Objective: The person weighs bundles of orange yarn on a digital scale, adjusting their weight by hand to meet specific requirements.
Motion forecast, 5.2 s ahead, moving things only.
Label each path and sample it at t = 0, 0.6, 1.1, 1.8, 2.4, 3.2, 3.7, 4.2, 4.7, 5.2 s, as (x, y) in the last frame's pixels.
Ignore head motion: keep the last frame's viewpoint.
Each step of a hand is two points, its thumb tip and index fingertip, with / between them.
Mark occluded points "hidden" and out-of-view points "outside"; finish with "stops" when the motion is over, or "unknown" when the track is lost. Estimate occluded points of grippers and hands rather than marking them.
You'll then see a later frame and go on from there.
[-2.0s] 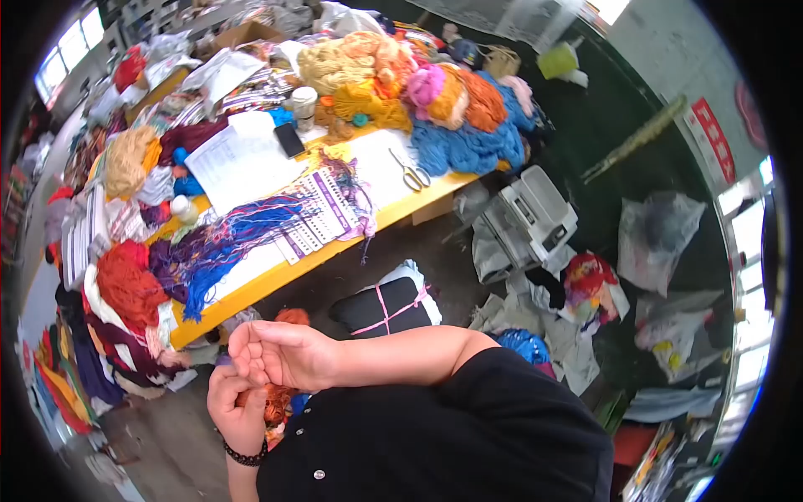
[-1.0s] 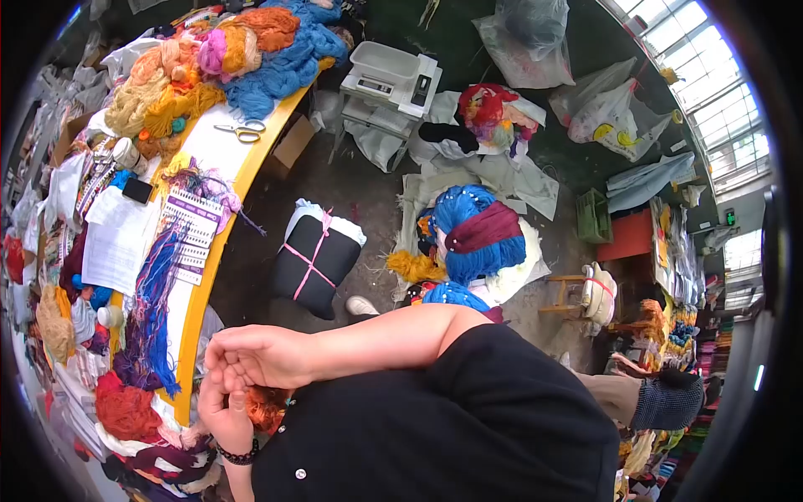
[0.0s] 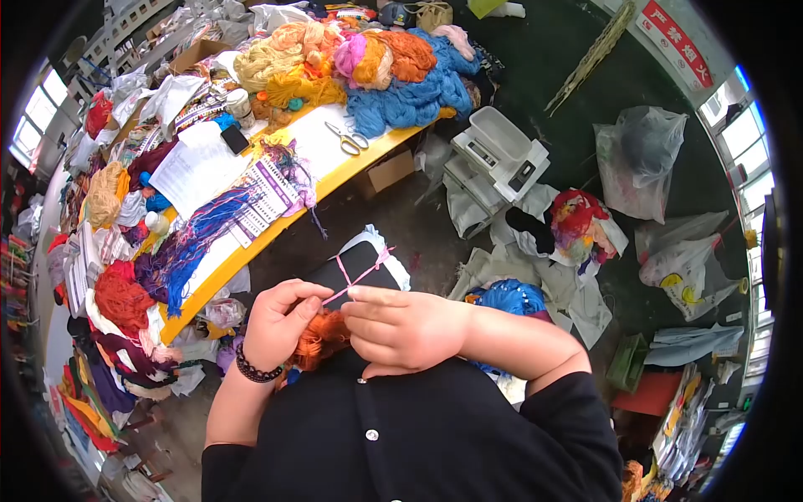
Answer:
orange yarn hank: (322, 339) (314, 347) (315, 349) (307, 354) (309, 358) (306, 357) (329, 338) (404, 273) (433, 257) (399, 221)
left hand: (319, 301)/(326, 295) (306, 330)/(306, 320) (302, 323)/(300, 318) (295, 344)/(288, 337) (292, 349)/(285, 341) (282, 339)/(278, 334) (348, 280)/(347, 275) (461, 177)/(459, 178) (492, 132)/(490, 134) (444, 83)/(452, 90)
right hand: (369, 371)/(357, 338) (346, 357)/(338, 344) (345, 350)/(339, 340) (341, 362)/(339, 350) (340, 365)/(339, 352) (328, 364)/(318, 351) (378, 315)/(375, 307) (480, 192)/(480, 184) (486, 194)/(478, 177) (447, 174)/(443, 154)

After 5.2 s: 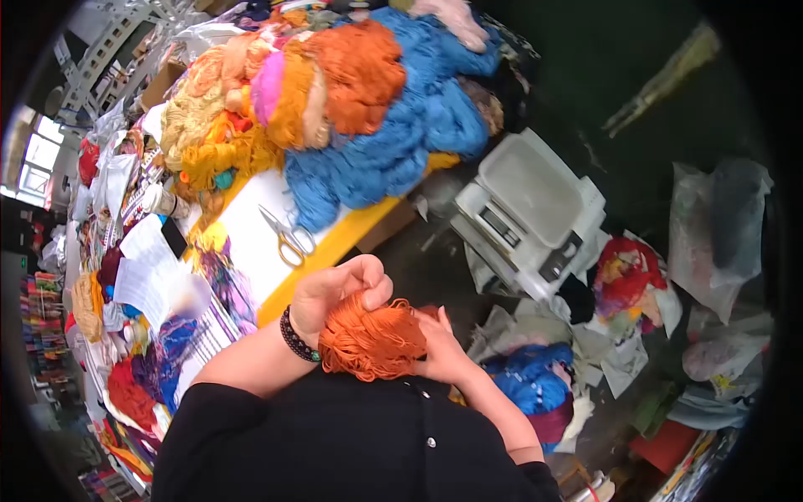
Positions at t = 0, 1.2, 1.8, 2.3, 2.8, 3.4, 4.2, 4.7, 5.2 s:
orange yarn hank: (373, 339) (276, 268) stops
yellow and grey handled scissors: (289, 237) (249, 267) (236, 313) (246, 351) (252, 367) stops
left hand: (339, 271)/(366, 285) (232, 299)/(241, 287) (235, 338)/(234, 328) (238, 380)/(241, 358) (244, 393)/(249, 375) stops
right hand: (403, 364)/(402, 319) (236, 311)/(240, 299) (288, 358)/(282, 344) (308, 364)/(304, 355) (317, 378)/(312, 369) (321, 382)/(313, 372) stops

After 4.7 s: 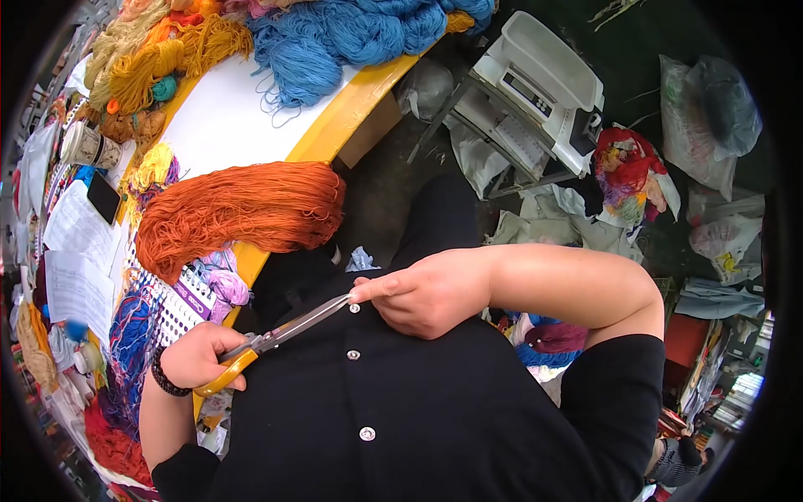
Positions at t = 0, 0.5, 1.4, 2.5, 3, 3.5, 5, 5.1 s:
yellow and grey handled scissors: (265, 341) (264, 340) (263, 339) (229, 244) (277, 182) (281, 182) (296, 182) (296, 181)
left hand: (251, 390)/(240, 369) (249, 386)/(241, 367) (247, 383)/(237, 367) (258, 291)/(244, 286) (331, 242)/(301, 238) (335, 235)/(306, 234) (341, 230)/(314, 223) (342, 227)/(315, 220)
right hand: (404, 312)/(384, 296) (403, 310)/(384, 296) (401, 311)/(383, 294) (342, 309)/(316, 294) (355, 197)/(331, 140) (348, 197)/(332, 147) (334, 207)/(323, 176) (335, 206)/(323, 175)

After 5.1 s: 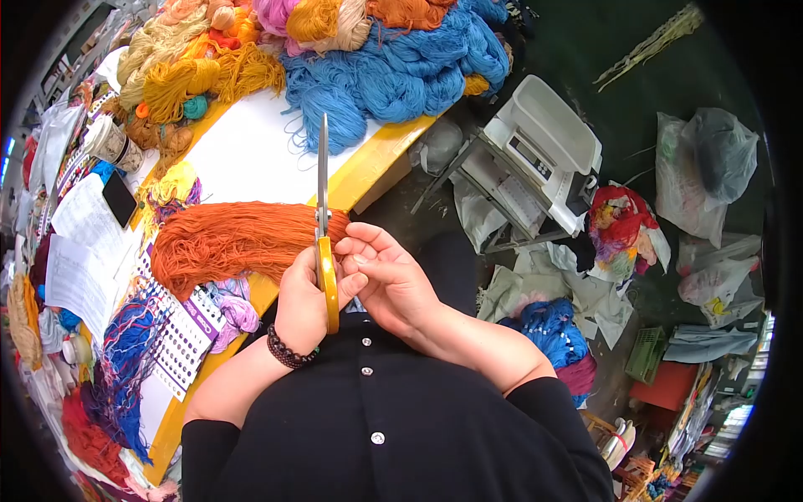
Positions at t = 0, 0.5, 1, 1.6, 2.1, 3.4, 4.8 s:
orange yarn hank: (247, 238) (247, 238) (247, 238) (227, 247) (218, 190) (290, 160) (428, 220)
yellow and grey handled scissors: (324, 228) (252, 138) (233, 139) stops
left hand: (365, 276)/(341, 267) (261, 158)/(257, 168) (212, 152)/(209, 148) (167, 262)/(160, 244) (144, 61)/(189, 48) unknown
right hand: (361, 257)/(352, 228) (392, 248)/(400, 205) (398, 241)/(397, 229) (357, 268)/(352, 259) (381, 285)/(377, 259) (504, 151)/(449, 141) (504, 193)/(523, 145)

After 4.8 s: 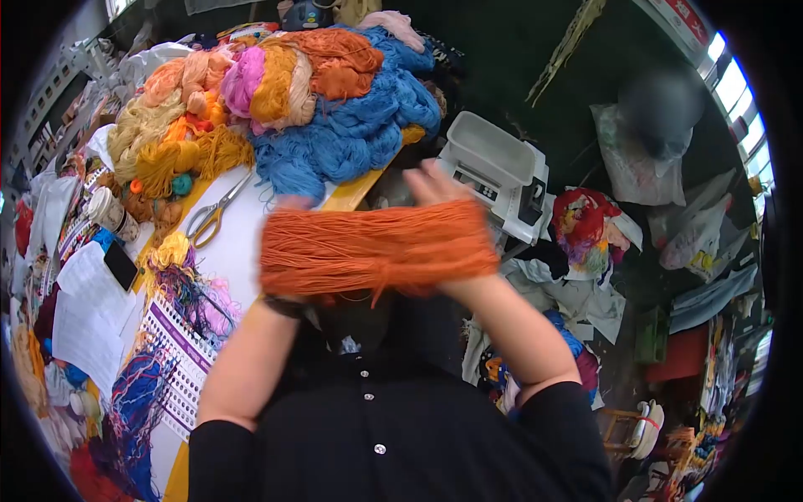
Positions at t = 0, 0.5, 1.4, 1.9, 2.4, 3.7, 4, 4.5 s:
orange yarn hank: (376, 248) (367, 264) (413, 246) (311, 305) (308, 311) (426, 326) (492, 285) (444, 310)
yellow and grey handled scissors: (216, 211) (216, 211) (216, 211) (216, 211) (262, 210) (450, 311) (482, 362) (500, 378)
left hand: (289, 217)/(308, 207) (221, 221)/(223, 206) (380, 349)/(403, 311) (307, 289)/(323, 282) (312, 308)/(326, 301) (380, 262)/(397, 252) (499, 204)/(515, 165) (309, 240)/(331, 210)
right hand: (423, 210)/(431, 170) (474, 230)/(488, 199) (312, 230)/(297, 163) (240, 242)/(247, 234) (259, 232)/(276, 224) (463, 363)/(470, 342) (478, 391)/(489, 385) (492, 384)/(498, 380)

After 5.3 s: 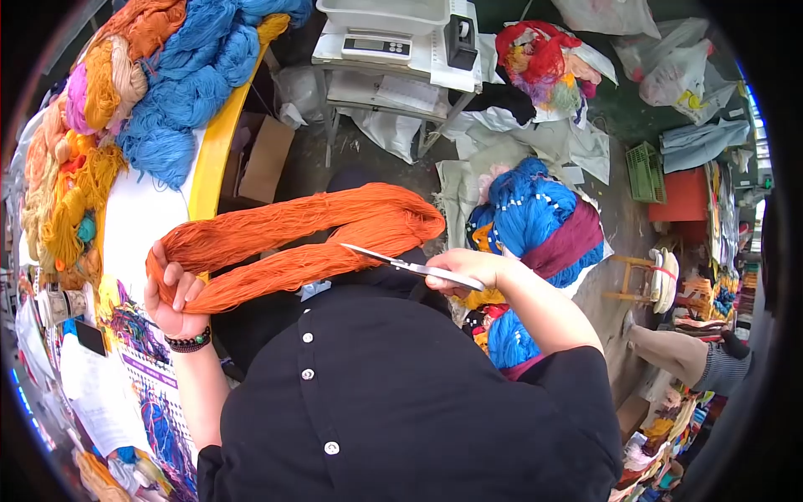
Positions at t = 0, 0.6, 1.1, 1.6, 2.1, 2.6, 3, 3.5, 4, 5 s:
orange yarn hank: (301, 245) (294, 246) (292, 244) (283, 247) (296, 240) (300, 240) (288, 237) (250, 219) (252, 202) (256, 252)
yellow and grey handled scissors: (408, 266) (391, 233) (386, 231) (374, 202) (459, 247) (454, 257) (464, 231) (361, 236) (316, 231) (277, 262)
left hand: (151, 278)/(159, 239) (156, 282)/(163, 243) (153, 291)/(159, 248) (155, 285)/(161, 247) (136, 277)/(151, 236) (138, 271)/(151, 235) (106, 272)/(119, 223) (215, 197)/(245, 194) (192, 215)/(210, 214) (225, 293)/(256, 265)
right hand: (424, 281)/(434, 289) (403, 251)/(416, 263) (392, 236)/(410, 256) (379, 212)/(392, 233) (464, 261)/(470, 274) (467, 262)/(462, 283) (472, 252)/(465, 264) (379, 289)/(381, 257) (336, 226)/(314, 275) (288, 290)/(311, 289)

